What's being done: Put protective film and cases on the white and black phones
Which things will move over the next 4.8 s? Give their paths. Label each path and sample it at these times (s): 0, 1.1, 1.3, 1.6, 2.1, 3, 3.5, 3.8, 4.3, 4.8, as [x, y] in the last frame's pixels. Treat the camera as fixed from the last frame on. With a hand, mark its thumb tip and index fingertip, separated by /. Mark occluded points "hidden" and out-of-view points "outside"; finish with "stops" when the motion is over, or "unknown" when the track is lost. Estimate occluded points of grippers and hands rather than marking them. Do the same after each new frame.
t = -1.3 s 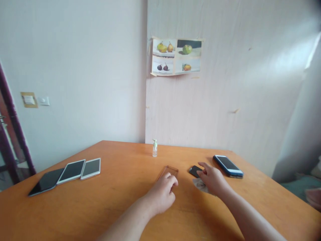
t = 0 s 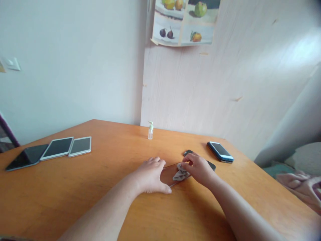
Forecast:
transparent phone case: [170, 175] [168, 180] [170, 176] [167, 182] [168, 175] [170, 172] [170, 170] [166, 180] [167, 174] [169, 179]
crumpled white wipe: [181, 173] [170, 172] [181, 166] [169, 177] [174, 178] [169, 183] [169, 184] [174, 179] [178, 176] [183, 174]
left hand: [170, 193]/[166, 170] [171, 197]/[169, 171] [172, 198]/[169, 169] [171, 197]/[168, 171] [173, 198]/[168, 171] [173, 198]/[168, 173] [173, 198]/[170, 168] [173, 198]/[169, 169] [174, 197]/[168, 177] [174, 199]/[168, 177]
right hand: [183, 164]/[184, 164] [175, 169]/[176, 172] [183, 165]/[184, 170] [174, 174]/[174, 178] [179, 176]/[179, 181] [177, 183]/[175, 188] [172, 184]/[166, 191] [178, 175]/[174, 179] unknown

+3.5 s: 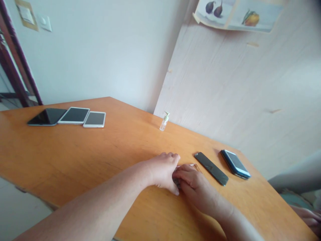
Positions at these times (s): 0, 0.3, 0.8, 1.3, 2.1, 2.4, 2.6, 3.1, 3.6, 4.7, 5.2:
transparent phone case: [183, 168] [177, 177] [179, 171] [181, 177] [184, 177] [184, 177] [183, 172] [180, 173] [186, 170] [181, 176] [179, 178]
crumpled white wipe: [177, 181] [182, 177] [187, 176] [191, 175] [194, 178] [198, 177] [179, 181] [182, 180] hidden [190, 169] [186, 170]
left hand: [179, 197]/[180, 165] [179, 197]/[179, 166] [180, 197]/[176, 173] stops
right hand: [181, 182]/[173, 188] [187, 175]/[181, 177] unknown

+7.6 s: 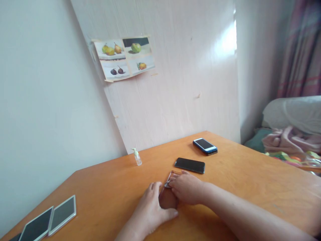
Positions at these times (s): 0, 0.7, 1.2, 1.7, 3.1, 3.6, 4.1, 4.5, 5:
black smartphone: [190, 165] [190, 165] [190, 165] [190, 165] [183, 161] [174, 168] [161, 175] [151, 170] [154, 170]
transparent phone case: [169, 193] [166, 190] [164, 187] [162, 190] [151, 196] [140, 217] stops
crumpled white wipe: [170, 183] [175, 178] [173, 200] [188, 196] [188, 198] [188, 198] [188, 198] [171, 204] outside
left hand: [173, 214]/[165, 192] [174, 210]/[161, 190] [172, 212]/[163, 200] [172, 206]/[160, 197] [164, 195]/[160, 191] [159, 179]/[160, 184] [145, 174]/[149, 174] [149, 178]/[150, 170] [154, 180]/[153, 169]
right hand: [175, 193]/[173, 193] [181, 171]/[176, 171] [179, 196]/[177, 200] [187, 187]/[186, 187] [184, 157]/[184, 161] [177, 160]/[172, 168] [169, 162]/[168, 161] [182, 192]/[184, 191] [175, 177]/[177, 168]

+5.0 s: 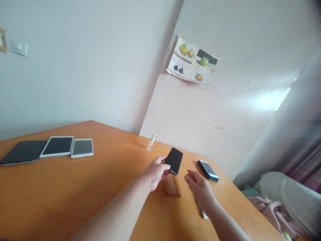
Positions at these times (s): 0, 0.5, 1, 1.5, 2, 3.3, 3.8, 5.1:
black smartphone: [174, 161] [180, 163] [174, 174] [170, 176] [169, 174] [170, 179] [171, 179] [173, 170]
transparent phone case: [172, 185] [172, 185] [170, 189] [167, 186] hidden [169, 181] [171, 180] [175, 171]
left hand: [170, 168]/[170, 160] [181, 182]/[182, 172] [168, 183]/[162, 172] [172, 193]/[165, 177] [172, 194]/[165, 179] [174, 192]/[164, 180] [172, 193]/[164, 176] [172, 180]/[168, 176]
right hand: [186, 177]/[187, 171] [178, 165]/[182, 162] [175, 180]/[182, 169] [171, 183]/[176, 180] [169, 182]/[175, 178] unknown

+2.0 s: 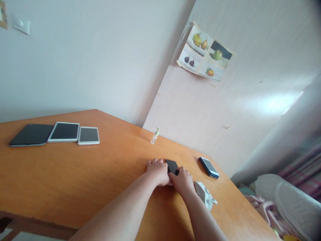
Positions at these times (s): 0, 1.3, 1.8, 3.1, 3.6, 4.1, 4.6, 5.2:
transparent phone case: hidden [175, 174] [176, 173] [180, 165] [180, 162] [181, 169] stops
crumpled white wipe: [206, 195] [206, 195] [206, 195] [206, 195] [202, 189] [199, 186] [201, 182] [188, 167]
left hand: [174, 186]/[167, 172] [177, 184]/[166, 172] [174, 185]/[167, 169] [175, 173]/[171, 169] [167, 154]/[170, 159] [167, 155]/[169, 162] [173, 178]/[167, 160] [170, 180]/[171, 167]

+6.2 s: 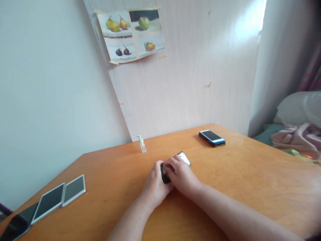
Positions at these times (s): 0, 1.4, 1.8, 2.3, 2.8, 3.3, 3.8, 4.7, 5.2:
crumpled white wipe: [165, 170] [184, 155] [181, 159] [185, 158] [186, 159] [184, 158] [182, 156] [183, 152] [183, 157]
left hand: [173, 180]/[166, 165] [171, 181]/[166, 165] [171, 182]/[166, 166] [171, 182]/[166, 165] [169, 177]/[164, 163] [168, 178]/[167, 167] [168, 170]/[166, 169] [164, 165]/[164, 171] [170, 172]/[164, 166]
right hand: [170, 165]/[167, 166] [181, 158]/[180, 157] [179, 162]/[176, 162] [184, 158]/[184, 159] [187, 158]/[185, 159] [174, 170]/[170, 172] [181, 157]/[179, 159] [179, 153]/[179, 157] [180, 159]/[180, 162]

